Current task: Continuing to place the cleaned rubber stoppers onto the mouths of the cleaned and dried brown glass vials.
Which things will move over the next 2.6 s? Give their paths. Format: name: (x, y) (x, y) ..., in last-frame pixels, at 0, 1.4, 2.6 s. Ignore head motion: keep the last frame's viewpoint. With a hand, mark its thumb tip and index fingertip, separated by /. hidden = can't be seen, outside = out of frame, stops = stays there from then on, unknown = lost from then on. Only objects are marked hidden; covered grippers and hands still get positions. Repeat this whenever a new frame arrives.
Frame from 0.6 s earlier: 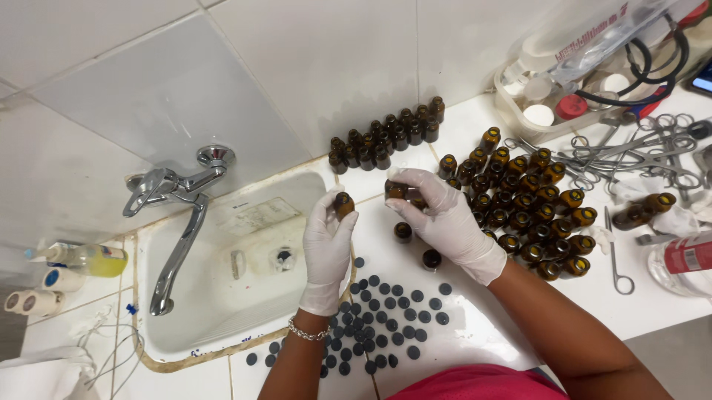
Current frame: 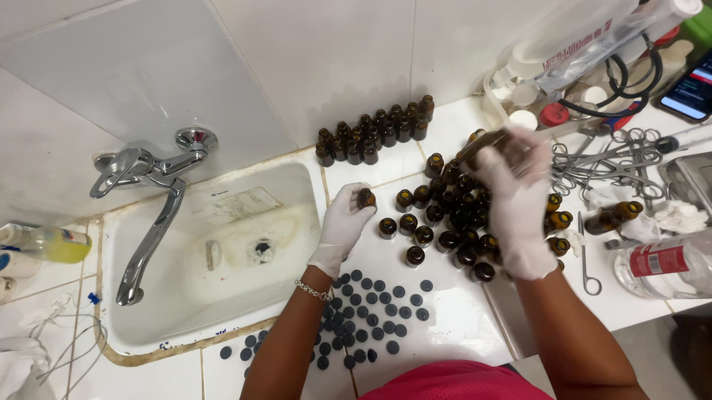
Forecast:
brown glass vial: (365, 199) (387, 215) (387, 215)
brown glass vial: (485, 150) (465, 145) (455, 146)
left hand: (372, 211)/(366, 186) (304, 235)/(295, 214) (325, 236)/(321, 217)
right hand: (466, 158)/(495, 137) (467, 145)/(477, 135) (467, 143)/(464, 138)

